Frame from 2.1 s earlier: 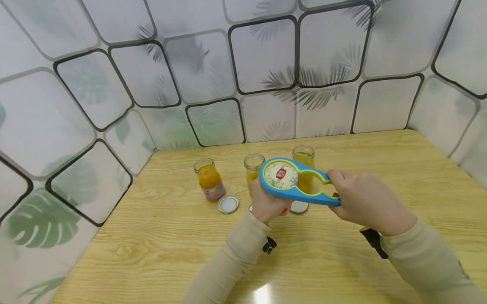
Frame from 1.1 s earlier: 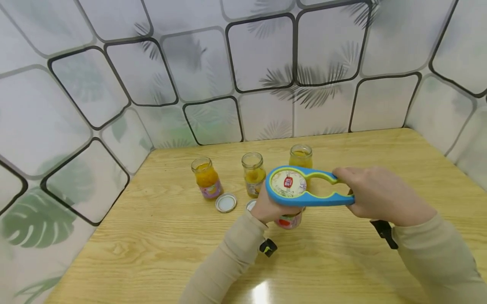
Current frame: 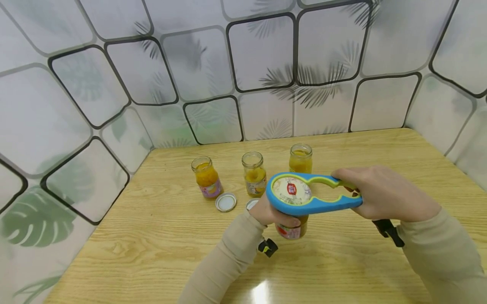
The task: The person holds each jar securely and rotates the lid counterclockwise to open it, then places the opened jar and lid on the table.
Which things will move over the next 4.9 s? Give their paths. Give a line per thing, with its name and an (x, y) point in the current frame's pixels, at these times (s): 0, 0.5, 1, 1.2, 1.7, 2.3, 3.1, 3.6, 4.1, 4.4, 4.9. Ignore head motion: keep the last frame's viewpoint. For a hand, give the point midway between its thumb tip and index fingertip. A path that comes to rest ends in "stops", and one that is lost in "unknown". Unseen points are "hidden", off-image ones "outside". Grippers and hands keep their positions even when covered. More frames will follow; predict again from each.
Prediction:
blue and green jar opener: (314, 193) (315, 189) (316, 184) (317, 183) (316, 183) (319, 177) (322, 173) (324, 172) (326, 171) (328, 170) (335, 166)
red-labeled jar of dark fruit: (291, 221) (292, 217) (293, 213) (293, 211) (293, 210) (295, 210) (305, 214) stops
white lid with red logo: (291, 190) (293, 182) (295, 172) hidden hidden hidden hidden hidden hidden hidden hidden
left hand: (301, 206) (305, 205) (306, 202) (306, 201) (306, 200) (310, 202) (312, 204) (312, 205) (314, 205) (312, 208) (302, 208)
right hand: (342, 191) (341, 192) (340, 191) (341, 191) (341, 192) (342, 188) (346, 185) (348, 185) (351, 184) (353, 183) (361, 179)

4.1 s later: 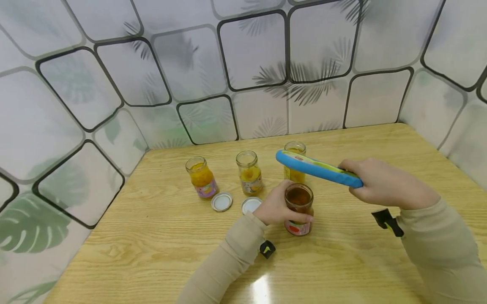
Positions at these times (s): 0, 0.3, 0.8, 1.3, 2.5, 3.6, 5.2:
blue and green jar opener: (319, 169) (321, 167) (328, 163) (343, 154) (356, 146) (365, 170) hidden
red-labeled jar of dark fruit: (298, 211) (297, 210) (298, 211) (315, 204) (339, 169) (331, 170) (331, 170)
left hand: (308, 202) (306, 205) (297, 206) (311, 201) (336, 165) (312, 194) (290, 195)
right hand: (344, 181) (346, 180) (354, 175) (370, 172) (383, 169) (374, 196) unknown

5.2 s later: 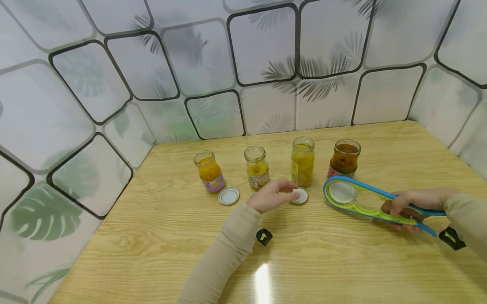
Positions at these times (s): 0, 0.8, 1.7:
blue and green jar opener: hidden (374, 205) (382, 140)

